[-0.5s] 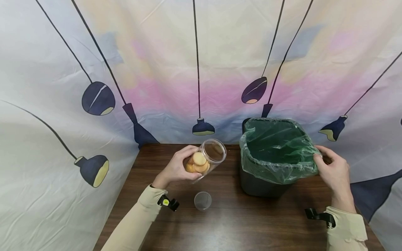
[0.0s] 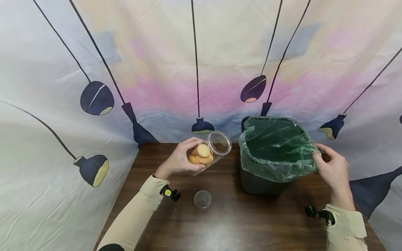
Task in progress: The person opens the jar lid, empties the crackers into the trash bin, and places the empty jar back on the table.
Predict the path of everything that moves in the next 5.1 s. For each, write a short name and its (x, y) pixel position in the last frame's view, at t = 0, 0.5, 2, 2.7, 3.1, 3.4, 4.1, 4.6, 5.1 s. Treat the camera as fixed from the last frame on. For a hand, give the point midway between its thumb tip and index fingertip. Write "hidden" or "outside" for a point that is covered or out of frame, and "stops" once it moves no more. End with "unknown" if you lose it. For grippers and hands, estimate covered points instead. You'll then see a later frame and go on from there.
clear plastic jar of crackers: (208, 153) (210, 151) (218, 142) (222, 140) (223, 139) (226, 136) (232, 134) (233, 135) (237, 135)
left hand: (201, 155) (203, 152) (211, 144) (215, 142) (216, 140) (219, 139) (225, 136) (227, 136) (230, 135)

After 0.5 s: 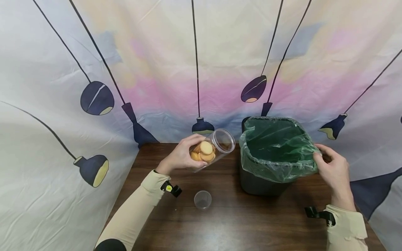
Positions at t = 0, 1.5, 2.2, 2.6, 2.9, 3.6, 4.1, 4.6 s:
clear plastic jar of crackers: (210, 151) (218, 142) (222, 140) (223, 139) (226, 136) (232, 135) (234, 135) (237, 135)
left hand: (203, 152) (211, 144) (216, 142) (216, 140) (219, 139) (225, 136) (227, 136) (231, 135)

